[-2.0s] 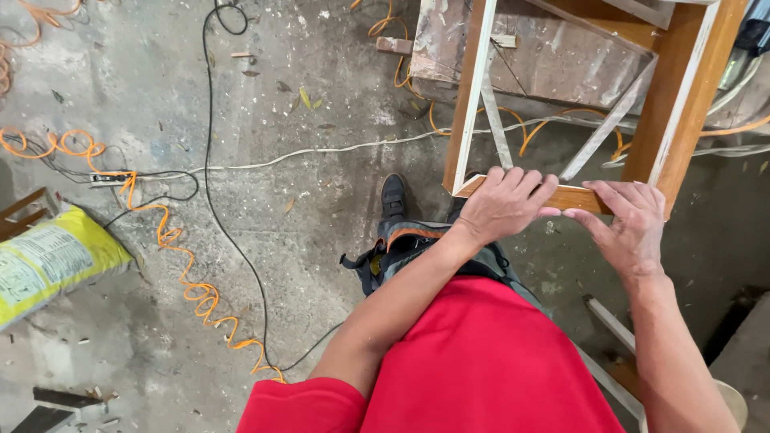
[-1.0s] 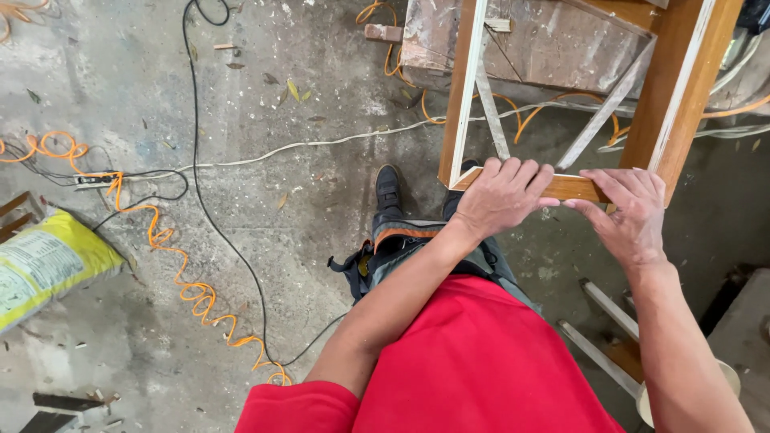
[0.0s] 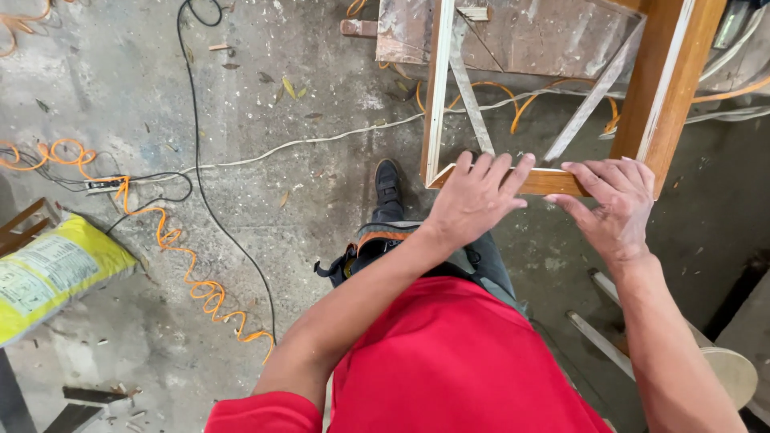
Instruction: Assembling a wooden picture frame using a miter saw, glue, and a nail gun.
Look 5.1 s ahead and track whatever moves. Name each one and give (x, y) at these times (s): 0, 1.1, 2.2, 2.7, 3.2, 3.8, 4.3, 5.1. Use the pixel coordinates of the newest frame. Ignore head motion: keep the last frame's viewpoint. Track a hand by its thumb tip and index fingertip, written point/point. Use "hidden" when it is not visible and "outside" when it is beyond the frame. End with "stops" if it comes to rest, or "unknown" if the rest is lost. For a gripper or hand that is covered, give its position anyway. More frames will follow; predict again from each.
mitered brown wooden trim strip: (540, 182) (529, 184) (527, 189) (513, 193) (460, 194) (510, 163) (620, 139) (714, 288)
left hand: (521, 206)/(527, 157) (513, 198)/(514, 164) (515, 206)/(510, 170) (491, 205)/(488, 172) (450, 210)/(435, 175) (511, 184)/(478, 159) (584, 157)/(630, 165) (685, 294)/outside
right hand: (548, 198)/(569, 170) (522, 200)/(540, 163) (571, 220)/(632, 191) outside outside outside unknown

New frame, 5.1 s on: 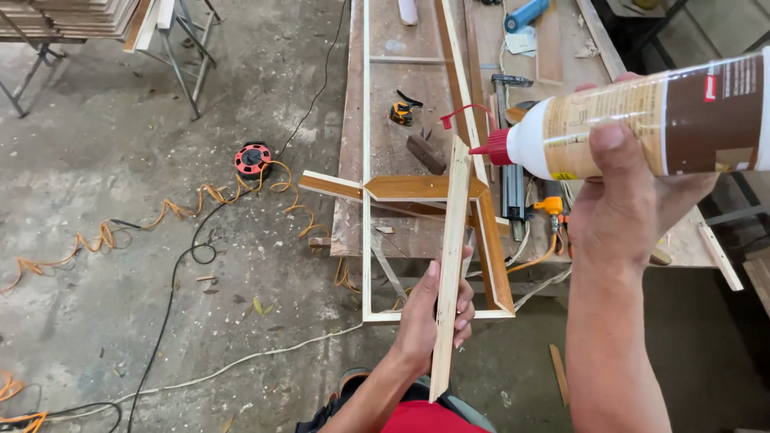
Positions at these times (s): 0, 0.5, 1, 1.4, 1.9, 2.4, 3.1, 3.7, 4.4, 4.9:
mitered brown wooden trim strip: (450, 269) (456, 273) (456, 276) (454, 281) (433, 293) (442, 281) (452, 284) stops
wood glue bottle with red nozzle: (638, 125) (642, 115) (636, 103) (673, 70) (514, 245) (637, 80) (622, 96) (616, 96) stops
left hand: (431, 264)/(469, 250) (438, 269)/(480, 257) (437, 271)/(482, 260) (434, 275)/(479, 267) (403, 272)/(455, 266) (419, 277)/(468, 269) (429, 278)/(478, 273) (432, 275)/(481, 273) stops
right hand: (607, 130)/(666, 90) (610, 121)/(672, 86) (601, 114)/(679, 75) (569, 117)/(634, 79) (492, 229)/(534, 201) (640, 92)/(663, 49) (626, 92)/(667, 52) (621, 95)/(686, 66) (631, 84)/(670, 73) (631, 88)/(649, 84)

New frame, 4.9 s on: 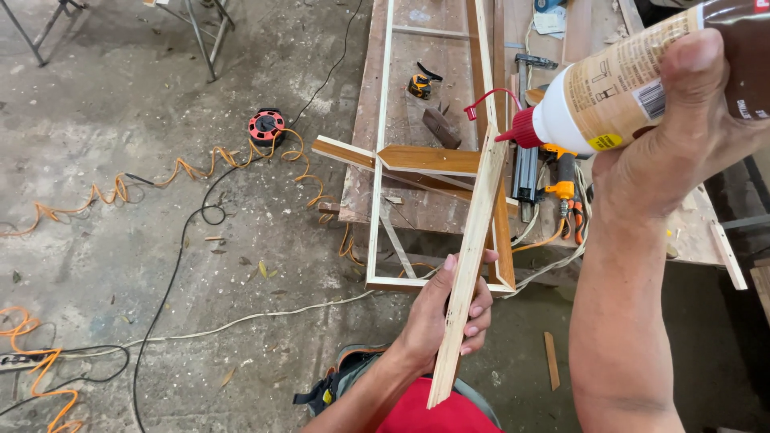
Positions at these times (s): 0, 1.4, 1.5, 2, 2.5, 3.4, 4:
mitered brown wooden trim strip: (467, 265) (460, 216) (462, 210) (464, 207) (461, 200) (438, 168) (426, 160)
wood glue bottle with red nozzle: (662, 77) (642, 108) (632, 103) (623, 85) (619, 83) (592, 116) (584, 139)
left hand: (446, 255)/(497, 257) (443, 228)/(477, 204) (445, 223)/(478, 197) (447, 217)/(482, 193) (443, 211)/(479, 187) (419, 182)/(463, 173) (403, 162)/(441, 140)
right hand: (681, 64)/(699, 63) (704, 95)/(689, 83) (706, 87)/(691, 71) (684, 74)/(652, 77) (677, 73)/(649, 73) (621, 101)/(620, 100) (598, 129)/(623, 106)

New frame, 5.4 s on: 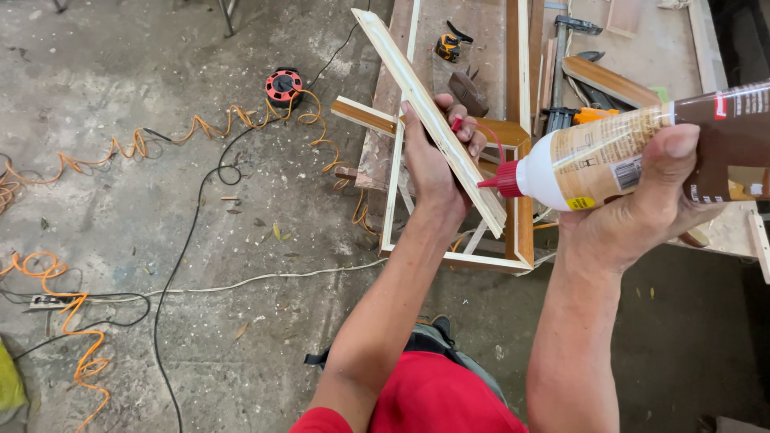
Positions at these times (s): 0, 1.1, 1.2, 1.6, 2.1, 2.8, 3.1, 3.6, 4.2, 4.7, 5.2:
mitered brown wooden trim strip: (433, 123) (403, 117) (397, 113) (398, 170) (390, 221) (391, 219) (393, 218) (393, 217) (392, 215) (387, 215) (372, 224)
wood glue bottle with red nozzle: (644, 154) (648, 169) (644, 168) (714, 164) (649, 153) (603, 157) (606, 157) (606, 156) (610, 158) (606, 159) (607, 207)
left hand: (403, 104)/(447, 103) (373, 106)/(416, 102) (369, 107)/(413, 102) (393, 172)/(409, 172) (385, 228)/(367, 208) (388, 225)/(365, 207) (391, 225)/(370, 205) (391, 224)/(370, 204) (389, 222)/(369, 203) (386, 221)/(365, 202) (368, 231)/(355, 216)
right hand: (673, 143)/(678, 135) (659, 160)/(677, 152) (638, 161)/(686, 146) outside/(759, 149) (732, 135)/(693, 117) (639, 137)/(628, 126) (638, 139)/(628, 126) (643, 141)/(630, 129) (643, 142)/(625, 136) (634, 146)/(625, 137) (632, 199)/(619, 193)

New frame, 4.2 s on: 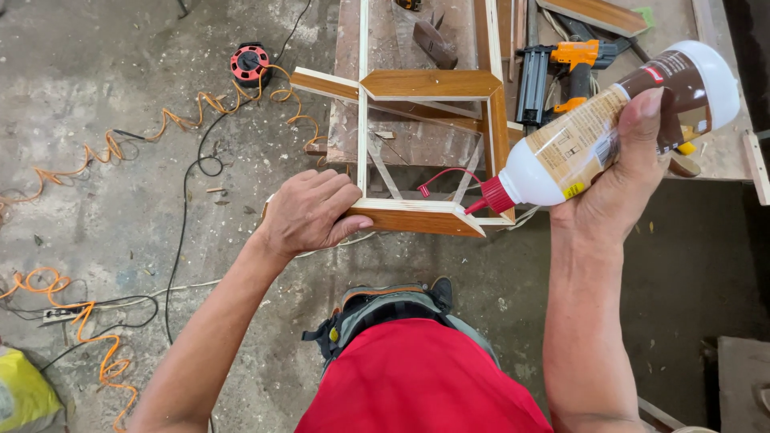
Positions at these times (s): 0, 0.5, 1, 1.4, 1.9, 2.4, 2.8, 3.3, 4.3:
mitered brown wooden trim strip: (375, 215) (370, 216) (357, 224) (391, 198) (436, 204) (432, 192) (428, 204) (419, 214) (420, 217)
wood glue bottle with red nozzle: (614, 130) (609, 132) (614, 172) (613, 154) (614, 85) (631, 72) hidden hidden hidden
left hand: (373, 224)/(348, 205) (370, 223)/(344, 204) (353, 233)/(337, 218) (380, 205)/(375, 202) (427, 204)/(416, 206) (439, 191)/(423, 192) (429, 201)/(418, 201) (426, 206)/(415, 207) (428, 208)/(417, 209)
right hand: (653, 105)/(630, 96) (643, 113)/(631, 98) (641, 158)/(626, 152) (635, 150)/(614, 142) (631, 80)/(618, 69) (647, 100)/(618, 93) (440, 205)/(447, 177) (419, 227)/(430, 193) (421, 228)/(430, 196)

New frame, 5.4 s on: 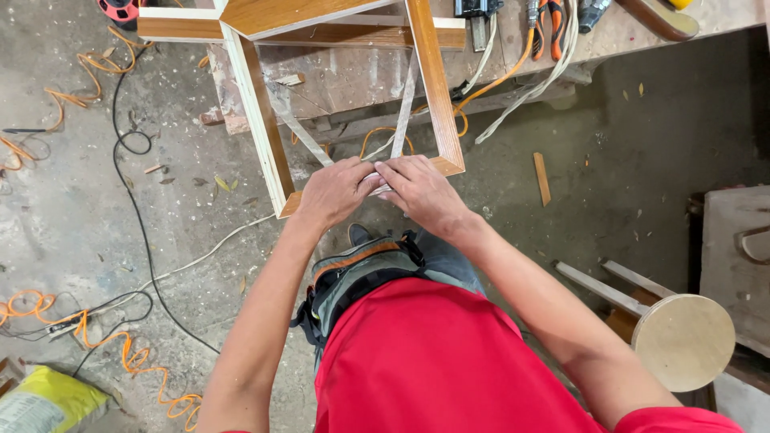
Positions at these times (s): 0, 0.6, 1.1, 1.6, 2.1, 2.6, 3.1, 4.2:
mitered brown wooden trim strip: (371, 188) (378, 185) (382, 180) (382, 180) (362, 185) (356, 188) (356, 193) (350, 209)
left hand: (379, 178)/(369, 175) (374, 196)/(374, 169) (389, 195)/(383, 158) (392, 194)/(388, 158) (375, 196)/(368, 164) (407, 191)/(405, 155) (397, 192)/(422, 164) (404, 205)/(428, 176)
right hand: (382, 198)/(379, 164) (396, 194)/(390, 168) (400, 192)/(393, 166) (402, 191)/(396, 166) (433, 186)/(416, 156) (441, 175)/(442, 139) (438, 173)/(442, 160) (439, 195)/(438, 182)

